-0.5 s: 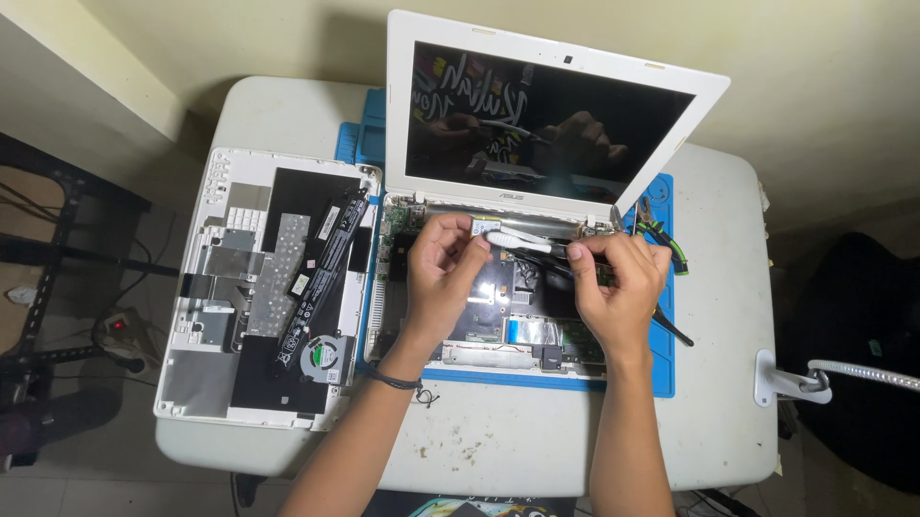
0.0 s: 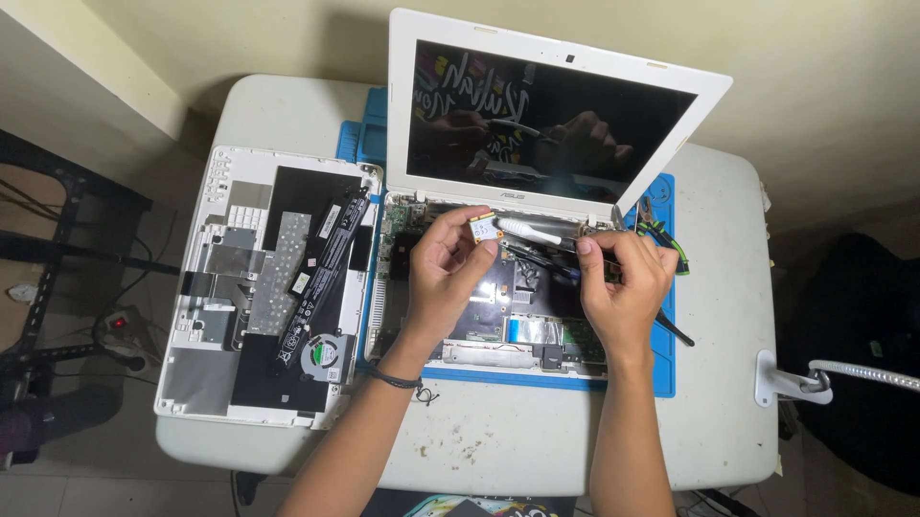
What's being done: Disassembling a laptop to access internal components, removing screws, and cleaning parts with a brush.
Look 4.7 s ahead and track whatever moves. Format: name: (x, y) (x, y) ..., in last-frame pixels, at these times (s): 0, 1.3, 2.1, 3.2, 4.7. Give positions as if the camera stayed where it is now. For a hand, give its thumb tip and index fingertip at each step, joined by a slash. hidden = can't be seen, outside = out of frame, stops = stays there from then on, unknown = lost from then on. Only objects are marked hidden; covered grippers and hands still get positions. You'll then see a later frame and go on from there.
white and black toothbrush: (563, 243) (581, 238) (590, 289) (566, 252) (578, 247)
small wireless card with white label: (484, 227) (577, 301) (575, 300) (516, 253) (495, 236)
left hand: (494, 245)/(485, 214) (511, 258)/(498, 244) (496, 250)/(496, 241) (516, 268)/(510, 236) (495, 247)/(487, 230)
right hand: (584, 234)/(586, 251) (604, 234)/(603, 253) (579, 311)/(584, 298) (585, 247)/(567, 262) (597, 244)/(598, 259)

